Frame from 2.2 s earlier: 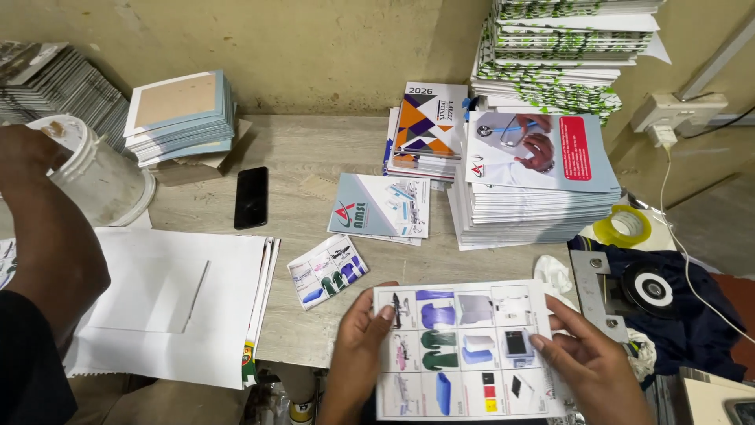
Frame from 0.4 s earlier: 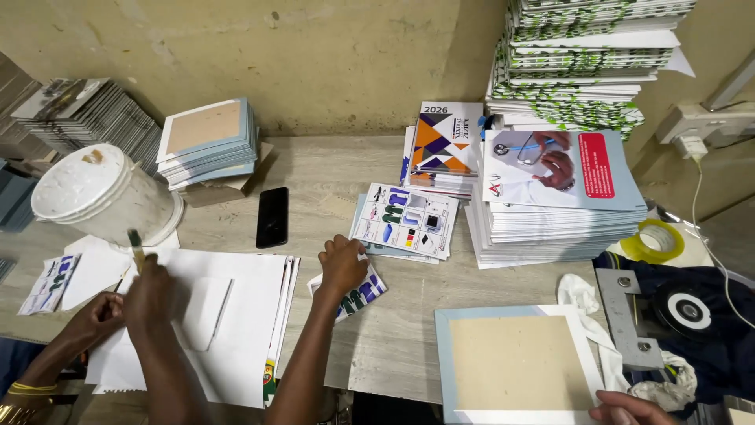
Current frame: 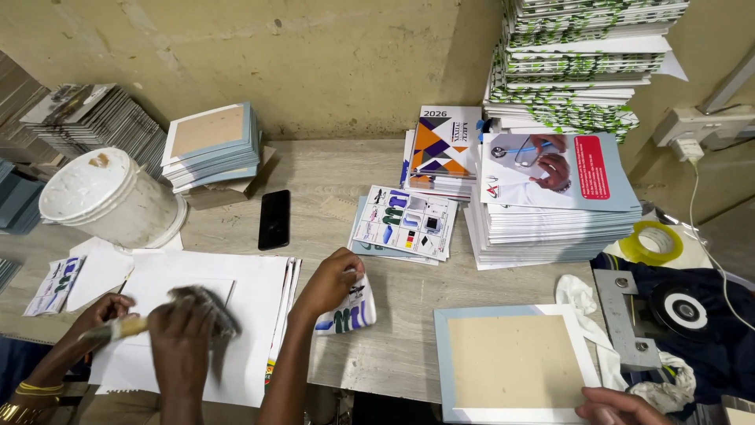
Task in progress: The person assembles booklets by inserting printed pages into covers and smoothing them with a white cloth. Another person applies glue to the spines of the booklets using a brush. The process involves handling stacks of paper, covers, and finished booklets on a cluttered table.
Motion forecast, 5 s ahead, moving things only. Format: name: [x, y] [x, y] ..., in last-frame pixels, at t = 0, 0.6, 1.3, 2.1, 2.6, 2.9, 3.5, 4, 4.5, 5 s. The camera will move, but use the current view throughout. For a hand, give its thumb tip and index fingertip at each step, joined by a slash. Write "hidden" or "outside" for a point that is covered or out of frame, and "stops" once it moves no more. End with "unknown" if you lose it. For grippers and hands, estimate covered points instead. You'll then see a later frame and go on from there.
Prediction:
printed page of medical products: [347, 307] [454, 423] [514, 372] [512, 360] stops
light blue AMSL booklet cover: [514, 361] [526, 365] [526, 365] [498, 279] [488, 269] hidden hidden hidden hidden hidden
left hand: [357, 273]/[360, 278] [446, 397]/[440, 407] [431, 314]/[433, 324] [435, 316]/[432, 315] [441, 314]/[446, 308] stops
right hand: [602, 418]/[586, 394] [476, 410]/[489, 416] [578, 321]/[587, 330] [564, 311]/[580, 324] [565, 309]/[558, 305] stops

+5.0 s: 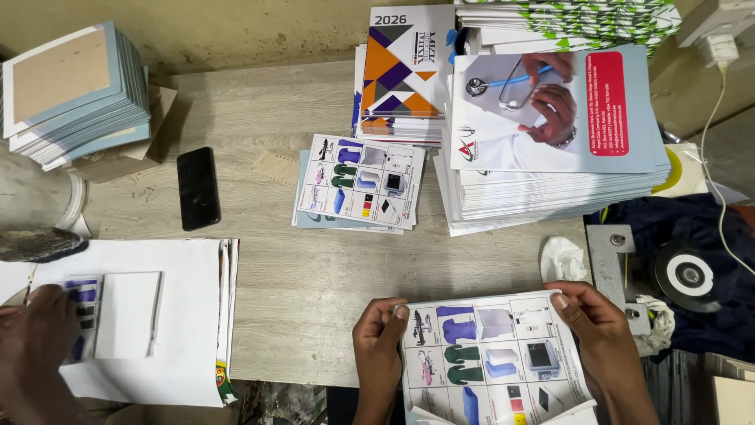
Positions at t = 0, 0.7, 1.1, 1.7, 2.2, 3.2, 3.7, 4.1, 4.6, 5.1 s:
printed page of medical products: [490, 360] [468, 356] [470, 357] [483, 373] [483, 363] [490, 361] [490, 393] [495, 390] [494, 387] [496, 379]
white wiping cloth: [563, 260] [563, 260] [563, 260] [566, 274] [516, 309] [410, 281] [472, 272] [678, 255] [600, 378] outside
left hand: [402, 308]/[408, 307] outside/[505, 399] outside/[407, 392] outside/[499, 354] outside/[537, 380] outside/[525, 406] [452, 359]/[432, 299] [438, 353]/[401, 306] [433, 357]/[402, 310] [425, 369]/[387, 321]
right hand: [557, 298]/[548, 291] outside/[512, 418] outside/[528, 421] [620, 386]/[612, 353] [536, 334]/[551, 351] [384, 316]/[415, 337] [476, 291]/[502, 322] [697, 275]/[716, 317] [595, 311]/[607, 348] outside

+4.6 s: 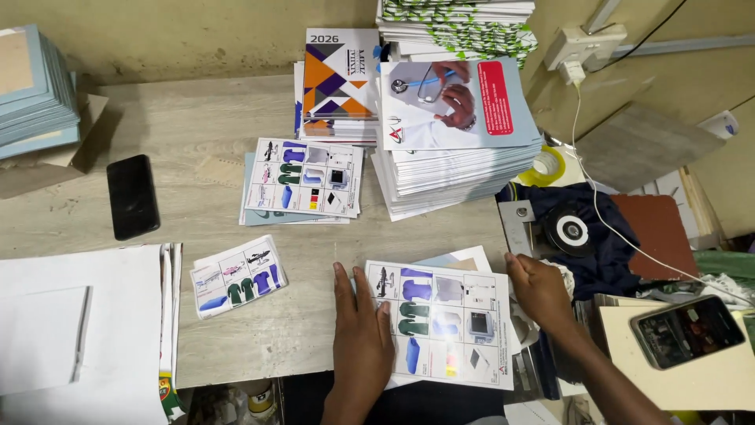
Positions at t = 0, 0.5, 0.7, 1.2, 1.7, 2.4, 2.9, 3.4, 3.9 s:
printed page of medical products: [439, 322] [439, 313] [441, 316] [441, 316] [442, 307] [430, 324] [442, 314] [438, 317] [438, 305]
white wiping cloth: [527, 328] [644, 296] [701, 415] [533, 413] [444, 374] [371, 316] [442, 225] [364, 251] [412, 287]
left hand: [387, 308]/[355, 269] [380, 313]/[343, 278] [520, 397]/[498, 329] [511, 381]/[545, 372] [435, 326]/[423, 281] [506, 396]/[512, 343] [418, 296]/[407, 255] [362, 253]/[375, 275] [366, 250]/[362, 279]
right hand: [511, 259]/[523, 287] [729, 288]/[717, 298] [737, 393]/[738, 392] [517, 422]/[507, 401] [446, 335]/[461, 355] [347, 278]/[373, 295] [452, 250]/[467, 254] [381, 262]/[378, 248] [372, 337]/[381, 339]

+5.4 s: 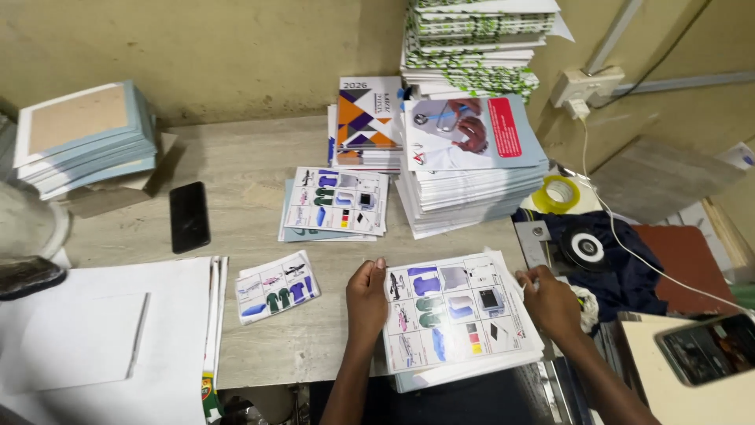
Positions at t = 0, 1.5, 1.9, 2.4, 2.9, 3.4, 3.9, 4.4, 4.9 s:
light blue AMSL booklet cover: hidden [328, 187] [318, 206] stops
printed page of medical products: [277, 287] [277, 287] [277, 287] [287, 281] [394, 375] [464, 389] [458, 320] [457, 327] [459, 341]
light blue AMSL booklet cover: hidden [456, 313] [456, 313] [456, 313] [456, 313] [454, 318] [421, 277] [416, 286] [430, 294]
white wiping cloth: [523, 286] [519, 255] [512, 249] stops
left hand: [380, 262]/[380, 288] [284, 210]/[296, 209] [266, 252]/[258, 239] [291, 258]/[300, 255] [366, 366]/[367, 364] [388, 355]/[389, 357] [380, 293]/[373, 298] [382, 310]/[371, 288] [379, 309]/[374, 292]
right hand: [521, 275]/[526, 283] [511, 272]/[526, 252] [502, 262]/[500, 247] [520, 277]/[520, 263] [426, 365]/[422, 329] [530, 381]/[515, 382] [496, 263]/[500, 262] [491, 267]/[495, 262] [508, 284]/[497, 273]

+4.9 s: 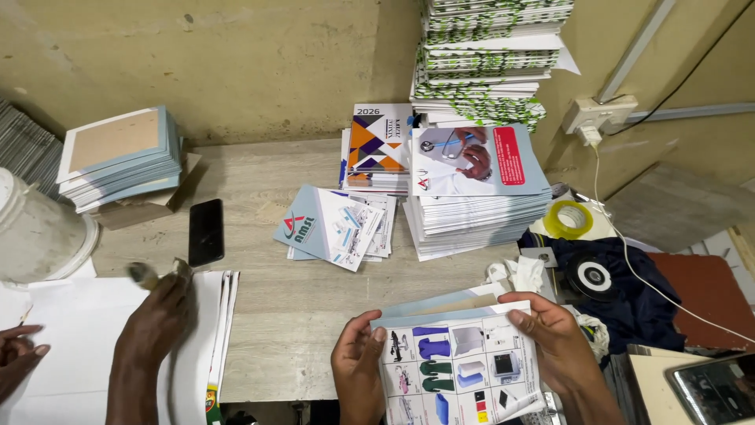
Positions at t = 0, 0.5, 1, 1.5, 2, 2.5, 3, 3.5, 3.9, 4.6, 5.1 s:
printed page of medical products: [460, 368] [459, 373] [464, 378] [464, 381] [461, 380] [469, 353] [471, 358] [474, 354] [473, 356] [467, 327] [467, 328]
light blue AMSL booklet cover: [436, 318] [425, 330] [430, 333] [437, 336] [436, 335] [458, 304] [459, 312] [443, 308] [448, 313] hidden hidden
left hand: [382, 331]/[378, 313] [377, 339]/[375, 325] [381, 343]/[380, 333] [381, 343]/[385, 334] [377, 338]/[385, 332] [435, 301]/[436, 313] [432, 308]/[432, 325] [405, 314]/[410, 304] [404, 319]/[411, 312] [500, 345]/[489, 296] [482, 417]/[435, 333]
right hand: [511, 312]/[501, 300] [524, 321]/[509, 316] [529, 321]/[514, 320] [530, 325]/[518, 320] [526, 325]/[514, 319] [528, 300]/[517, 297] [527, 305]/[517, 303] [533, 305]/[524, 299] [537, 307]/[528, 300] [492, 398]/[504, 336] [521, 410]/[525, 360]

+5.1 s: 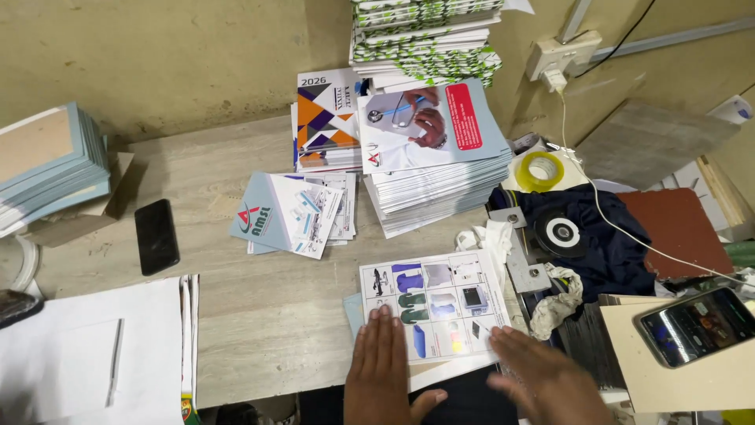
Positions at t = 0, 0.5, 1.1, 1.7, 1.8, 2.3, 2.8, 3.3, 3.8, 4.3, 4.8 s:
white wiping cloth: [487, 242] [496, 281] [552, 365] [358, 274] [351, 273] [378, 273] [428, 271] [379, 333] [422, 256] [484, 286] [391, 359]
left hand: [456, 391]/[399, 317] [436, 395]/[384, 329] [427, 393]/[384, 328] [490, 374]/[458, 317] [490, 371]/[458, 316] [491, 385]/[456, 319] [450, 354]/[438, 307] [374, 258]/[373, 287] [372, 257]/[373, 288] [367, 259]/[363, 292] [371, 260]/[362, 292]
right hand: [495, 378]/[497, 329] [488, 292]/[491, 278] [541, 349]/[547, 344] [358, 277]/[357, 270] [352, 273]/[351, 269] [380, 279]/[382, 281] [433, 269]/[433, 267] [388, 312]/[391, 306] [425, 264]/[434, 278] [486, 291]/[490, 310] [416, 365]/[415, 376]

